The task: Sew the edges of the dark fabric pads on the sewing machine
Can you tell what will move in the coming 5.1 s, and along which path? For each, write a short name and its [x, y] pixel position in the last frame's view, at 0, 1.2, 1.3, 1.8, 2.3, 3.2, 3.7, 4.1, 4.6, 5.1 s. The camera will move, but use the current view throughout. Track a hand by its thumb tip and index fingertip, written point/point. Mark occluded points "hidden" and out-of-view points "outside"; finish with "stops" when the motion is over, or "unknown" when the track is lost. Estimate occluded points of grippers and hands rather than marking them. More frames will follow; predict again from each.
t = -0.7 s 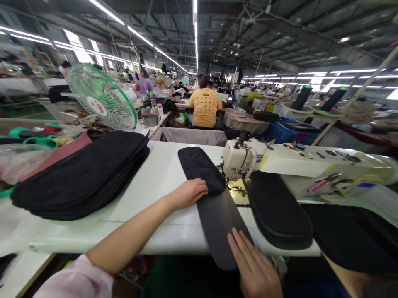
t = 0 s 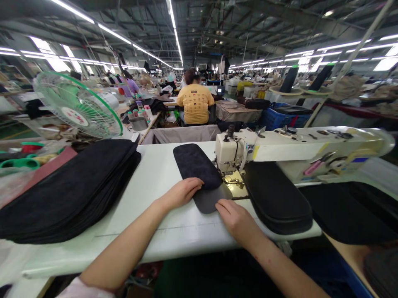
black suede fabric pad: [197, 166] [194, 171] [194, 171] [197, 170] [198, 171] [204, 167] [201, 166] [188, 174] [185, 180] [181, 187]
left hand: [200, 187]/[204, 190] [206, 189]/[208, 190] [205, 178]/[209, 178] [215, 188]/[225, 188] [218, 187]/[224, 180] [218, 189]/[226, 190] [218, 187]/[227, 187] [222, 188]/[227, 187] [217, 194]/[226, 190] [222, 190]/[228, 187]
right hand: [224, 209]/[216, 210] [213, 194]/[214, 194] [218, 198]/[221, 199] [231, 204]/[230, 207] stops

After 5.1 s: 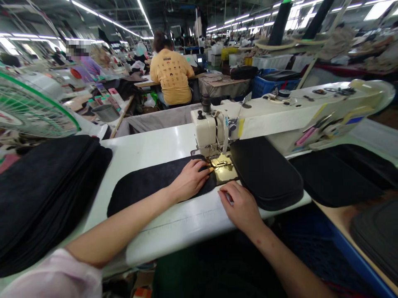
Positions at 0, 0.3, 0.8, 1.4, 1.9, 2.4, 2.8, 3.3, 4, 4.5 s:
black suede fabric pad: [159, 184] [158, 179] [158, 171] [161, 203] [187, 224] [200, 213] [197, 209] [183, 224] [119, 230] hidden
left hand: [208, 178]/[214, 173] [202, 191]/[216, 188] [200, 175]/[211, 173] [206, 178]/[214, 174] [211, 183]/[212, 171] [212, 176]/[207, 166] [194, 178]/[191, 166] [159, 217]/[156, 213] unknown
right hand: [221, 192]/[221, 196] [221, 192]/[221, 196] [221, 192]/[220, 195] [221, 191]/[220, 196] [215, 203]/[211, 200] [217, 189]/[212, 185] [214, 190]/[210, 183] [202, 202]/[200, 191] [213, 203]/[207, 196] [254, 189]/[259, 184]

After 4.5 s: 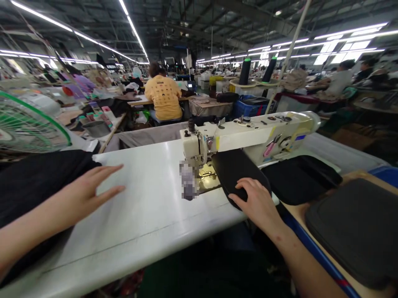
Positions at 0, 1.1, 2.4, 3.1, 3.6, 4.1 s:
dark oblong backing panel: [239, 174] [240, 175] [162, 223] [136, 217] hidden hidden
black suede fabric piece: [297, 180] [297, 180] [294, 176] [264, 224] [163, 177] [170, 221]
right hand: [233, 193]/[237, 189] [234, 193]/[231, 195] [287, 180]/[283, 184] [266, 214]/[253, 201] [194, 269]/[184, 240] [181, 270]/[182, 254]

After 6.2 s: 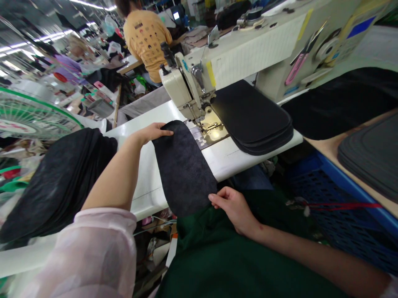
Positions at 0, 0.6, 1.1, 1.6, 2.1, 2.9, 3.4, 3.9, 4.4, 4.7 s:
black suede fabric piece: [183, 169] [186, 169] [184, 173] [183, 174] [194, 185] [193, 172] [185, 156] [178, 138] [174, 131] [173, 127]
left hand: [176, 135]/[174, 133] [175, 135]/[173, 133] [171, 134]/[170, 134] [170, 134]/[170, 133] [189, 142]/[195, 136] [193, 143]/[200, 135] [210, 168]/[217, 157] [197, 144]/[204, 137] [192, 153]/[203, 149] [189, 148]/[202, 144]
right hand: [208, 195]/[215, 201] [211, 194]/[218, 197] [219, 198]/[210, 197] [218, 196]/[212, 197] [234, 210]/[227, 213] [234, 196]/[222, 198] [224, 179]/[215, 182] [206, 153]/[202, 156] [204, 155]/[198, 149] [202, 150]/[197, 145]

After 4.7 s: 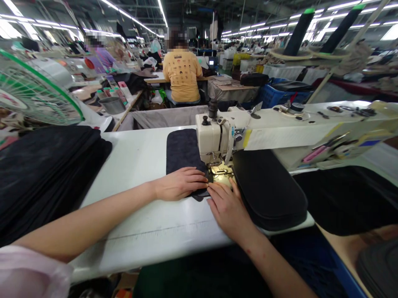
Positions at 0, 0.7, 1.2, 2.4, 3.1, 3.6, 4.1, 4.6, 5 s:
black suede fabric piece: [185, 161] [153, 184] [157, 180] [169, 168] [154, 191] [154, 182] [154, 175] [151, 207] [162, 223]
left hand: [194, 190]/[209, 190] [209, 192]/[213, 178] [206, 188]/[207, 174] [200, 190]/[212, 182] [210, 189]/[212, 180] [201, 195]/[215, 192] [199, 180]/[210, 177] [199, 186]/[211, 179] [206, 186]/[211, 178]
right hand: [209, 199]/[204, 190] [215, 202]/[213, 193] [216, 203]/[214, 195] stops

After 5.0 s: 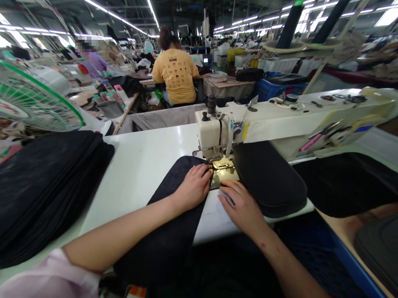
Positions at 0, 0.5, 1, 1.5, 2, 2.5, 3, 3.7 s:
black suede fabric piece: [169, 217] [196, 217] [202, 210] [206, 226] [205, 228] [204, 230] [199, 229] [200, 237]
left hand: [209, 180]/[213, 173] [217, 181]/[212, 172] [214, 239]/[220, 215] outside/[240, 276] outside/[235, 292] [167, 283]/[176, 281] [196, 280]/[197, 278] [176, 257]/[168, 292]
right hand: [221, 195]/[218, 190] [221, 194]/[216, 190] [242, 242]/[237, 247] outside/[228, 273] [243, 277]/[243, 285] [234, 278]/[237, 284] [209, 290]/[197, 261] [248, 291]/[237, 287]

